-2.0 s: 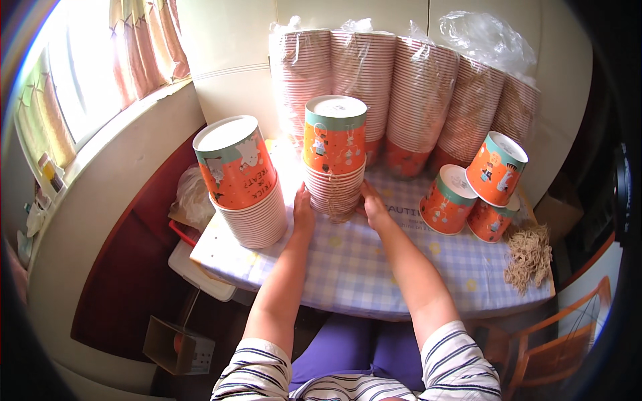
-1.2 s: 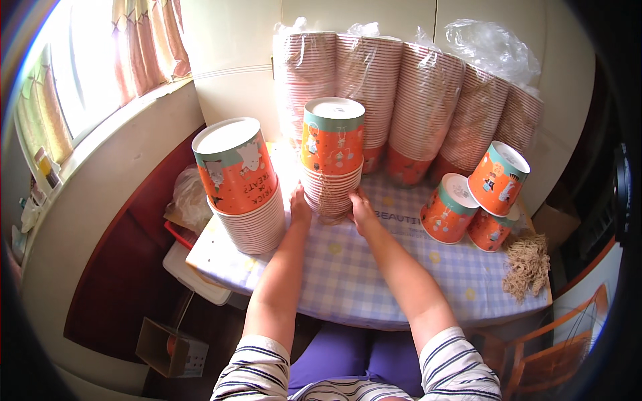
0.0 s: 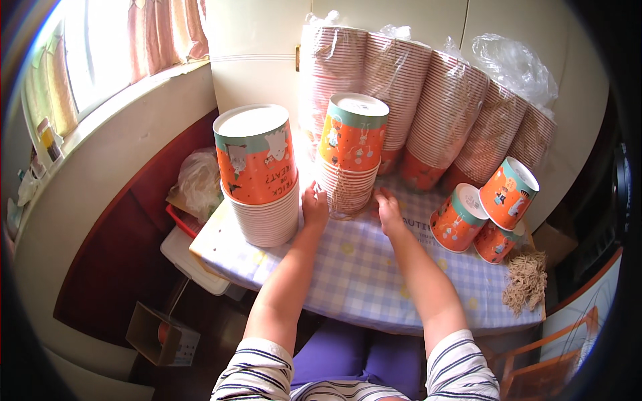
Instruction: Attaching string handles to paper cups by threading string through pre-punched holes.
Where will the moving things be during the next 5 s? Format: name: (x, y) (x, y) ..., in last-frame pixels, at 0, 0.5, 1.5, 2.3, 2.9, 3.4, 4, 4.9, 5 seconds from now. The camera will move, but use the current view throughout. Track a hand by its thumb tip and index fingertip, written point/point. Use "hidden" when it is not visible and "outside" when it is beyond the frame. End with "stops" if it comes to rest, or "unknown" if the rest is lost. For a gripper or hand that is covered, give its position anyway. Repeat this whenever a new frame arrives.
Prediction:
left hand: (322, 192)/(312, 182) (342, 216)/(325, 201) (357, 245)/(353, 243) (347, 230)/(348, 225) (323, 181)/(312, 167) (322, 179)/(319, 164) (321, 196)/(315, 180) (309, 177)/(314, 170) (311, 176)/(315, 171)
right hand: (375, 191)/(379, 186) (383, 212)/(382, 207) (389, 246)/(391, 246) (385, 215)/(388, 215) (388, 137)/(393, 144) (385, 148)/(367, 160) (379, 155)/(375, 156) (356, 163)/(355, 161) (362, 163)/(363, 160)

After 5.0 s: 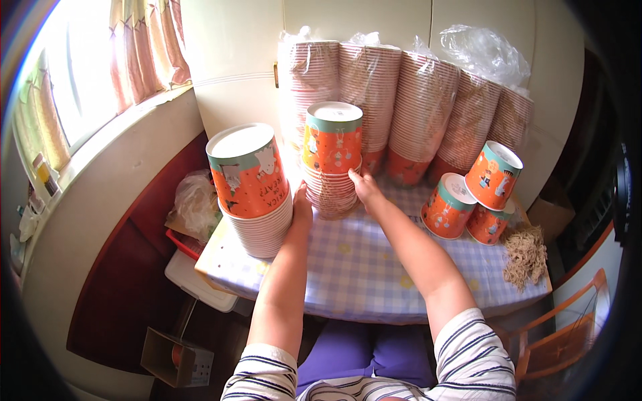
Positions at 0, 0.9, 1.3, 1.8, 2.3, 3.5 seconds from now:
left hand: (302, 186)/(306, 181) (313, 195)/(309, 189) (300, 183)/(294, 178) (299, 168)/(306, 164) (312, 192)/(304, 184) (340, 189)/(302, 166)
right hand: (348, 167)/(349, 164) (352, 131)/(357, 117) (364, 129)/(374, 127) (361, 151)/(349, 157) (354, 170)/(359, 162) (336, 129)/(334, 121)

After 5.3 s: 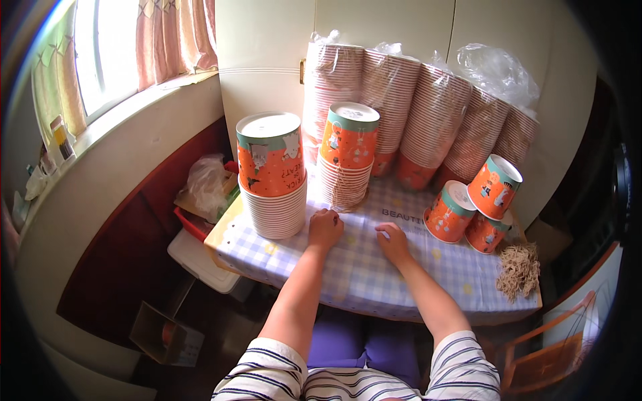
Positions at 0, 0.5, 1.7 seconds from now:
left hand: (338, 218)/(335, 218) (341, 221)/(335, 222) (354, 227)/(349, 225)
right hand: (380, 233)/(379, 228) (401, 255)/(400, 252) (360, 205)/(343, 190)

